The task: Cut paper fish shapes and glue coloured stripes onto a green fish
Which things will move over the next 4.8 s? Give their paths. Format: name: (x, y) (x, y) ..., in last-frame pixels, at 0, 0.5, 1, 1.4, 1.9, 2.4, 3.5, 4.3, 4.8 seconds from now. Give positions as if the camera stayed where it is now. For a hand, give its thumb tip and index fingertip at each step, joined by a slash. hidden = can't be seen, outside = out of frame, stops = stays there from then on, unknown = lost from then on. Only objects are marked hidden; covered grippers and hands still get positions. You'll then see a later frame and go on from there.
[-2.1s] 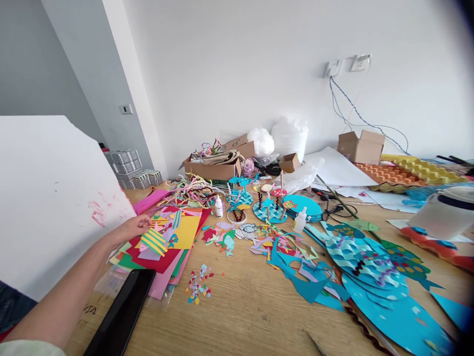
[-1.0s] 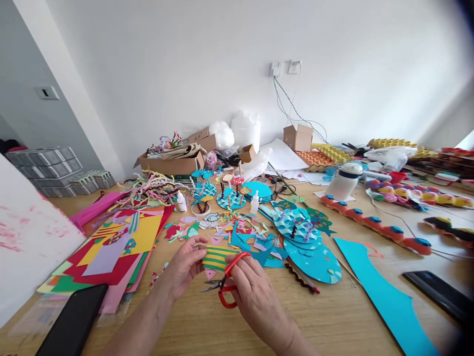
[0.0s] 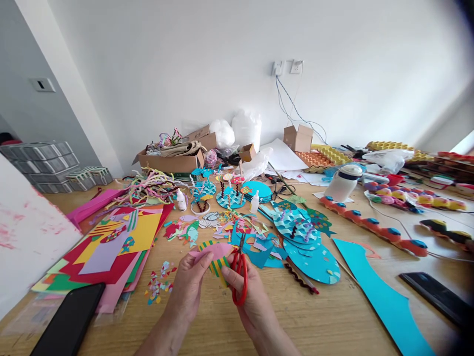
red-handled scissors: (240, 267) (243, 264) (239, 266) (245, 295) (244, 304) (245, 302) (249, 300) (249, 301) (248, 305)
pink paper fish with green and yellow stripes: (216, 254) (218, 270) (209, 266) (202, 267) (208, 266) (211, 266) (216, 268) (217, 268) (216, 272)
left hand: (214, 254)/(215, 251) (220, 265)/(213, 271) (218, 268)/(214, 271) (207, 262)/(199, 265) (217, 261)/(212, 265) (221, 266)/(221, 268) (226, 267)/(226, 270) (228, 268)/(229, 269) (226, 272)/(225, 273)
right hand: (225, 266)/(230, 260) (224, 266)/(234, 262) (221, 267)/(230, 265) (236, 286)/(243, 303) (233, 300)/(246, 317) (233, 296)/(244, 317) (237, 295)/(242, 315) (236, 295)/(242, 316) (235, 298)/(248, 322)

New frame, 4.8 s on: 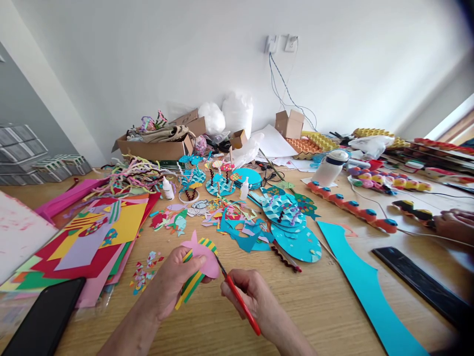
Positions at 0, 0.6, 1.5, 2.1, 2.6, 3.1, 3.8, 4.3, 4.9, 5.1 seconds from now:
red-handled scissors: (234, 289) (236, 293) (237, 295) (238, 298) (238, 299) (239, 298) (241, 299) (241, 299) (240, 305) (241, 305)
pink paper fish with green and yellow stripes: (201, 260) (202, 262) (206, 269) (207, 272) (207, 274) (208, 275) (212, 277) (211, 281) (210, 288) (211, 288)
left hand: (211, 260)/(210, 261) (212, 263)/(211, 260) (215, 271)/(217, 271) (217, 277)/(214, 279) (212, 268)/(215, 265) (215, 267)/(216, 267) (221, 271)/(222, 270) (221, 276)/(221, 275) (220, 276)/(219, 284) (220, 277)/(219, 286)
right hand: (221, 284)/(233, 304) (221, 289)/(235, 308) (222, 291)/(238, 309) (223, 292)/(242, 307) (225, 295)/(244, 310) (223, 293)/(241, 309) (223, 295)/(244, 311) (224, 296)/(247, 311) (227, 300)/(246, 314) (226, 301)/(246, 315)

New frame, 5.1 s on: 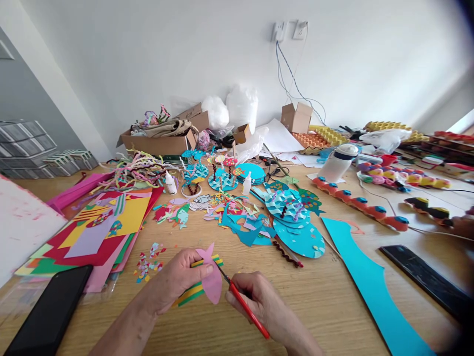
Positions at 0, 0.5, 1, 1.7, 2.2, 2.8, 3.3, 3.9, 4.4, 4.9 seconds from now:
left hand: (218, 269)/(217, 277) (218, 267)/(218, 274) (215, 262)/(210, 276) (213, 263)/(210, 276) stops

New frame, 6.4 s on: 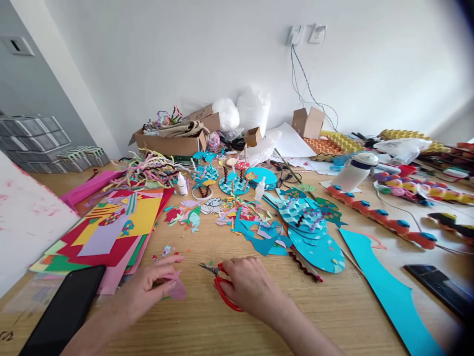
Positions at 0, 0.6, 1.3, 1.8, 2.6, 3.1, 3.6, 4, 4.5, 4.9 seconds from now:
red-handled scissors: (222, 282) (225, 268) (238, 255) (235, 264) (237, 268) (231, 267) (251, 261) (252, 259) (247, 259) (248, 257)
pink paper fish with green and yellow stripes: (174, 288) (190, 268) (210, 257) (223, 293) (225, 289) (225, 285) (240, 291) (241, 288) (239, 289) (235, 282)
left hand: (179, 281)/(180, 285) (190, 258)/(193, 256) (208, 252)/(210, 250) (197, 251)/(200, 249) (214, 248)/(213, 254) (215, 246)/(216, 252) (212, 246)/(216, 242) (218, 250)/(217, 243) (221, 260)/(221, 255) (215, 245)/(221, 249)
right hand: (224, 277)/(228, 279) (218, 267)/(224, 270) (227, 261)/(228, 263) (230, 291)/(226, 274) (234, 287)/(231, 275) (231, 278)/(235, 276) (248, 292)/(240, 272) (250, 287)/(242, 269) (246, 291)/(239, 273) (241, 283)/(236, 267)

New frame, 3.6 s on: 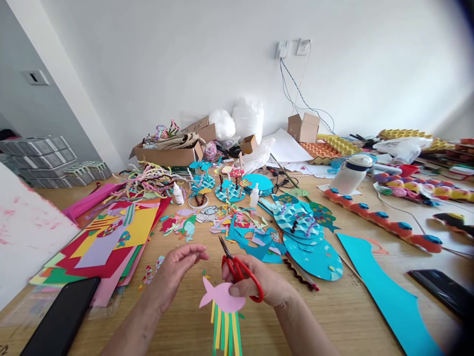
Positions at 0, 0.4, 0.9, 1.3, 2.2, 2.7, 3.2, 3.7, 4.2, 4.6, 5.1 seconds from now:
red-handled scissors: (236, 268) (237, 266) (233, 267) (234, 265) (235, 260) (246, 248) (242, 250) (226, 276) (224, 281) stops
pink paper fish with green and yellow stripes: (224, 300) (225, 296) (224, 297) (221, 290) (220, 283) (204, 247) (215, 262) (190, 245) stops
left hand: (200, 254)/(206, 250) (206, 258)/(207, 251) (210, 268)/(211, 263) (202, 253)/(210, 257) (224, 279)/(216, 285) (206, 248)/(205, 243) (220, 266)/(221, 258) (200, 251)/(194, 250) (198, 245)/(195, 247) (200, 246)/(198, 252) (206, 247)/(201, 260)
right hand: (231, 299)/(226, 280) (232, 294)/(228, 277) (230, 299)/(225, 281) (225, 290)/(223, 275) (221, 280)/(226, 265) (236, 249)/(233, 246) (225, 261)/(230, 248) (215, 268)/(223, 280) (212, 277)/(218, 292) (215, 276)/(213, 292) (216, 275)/(213, 292)

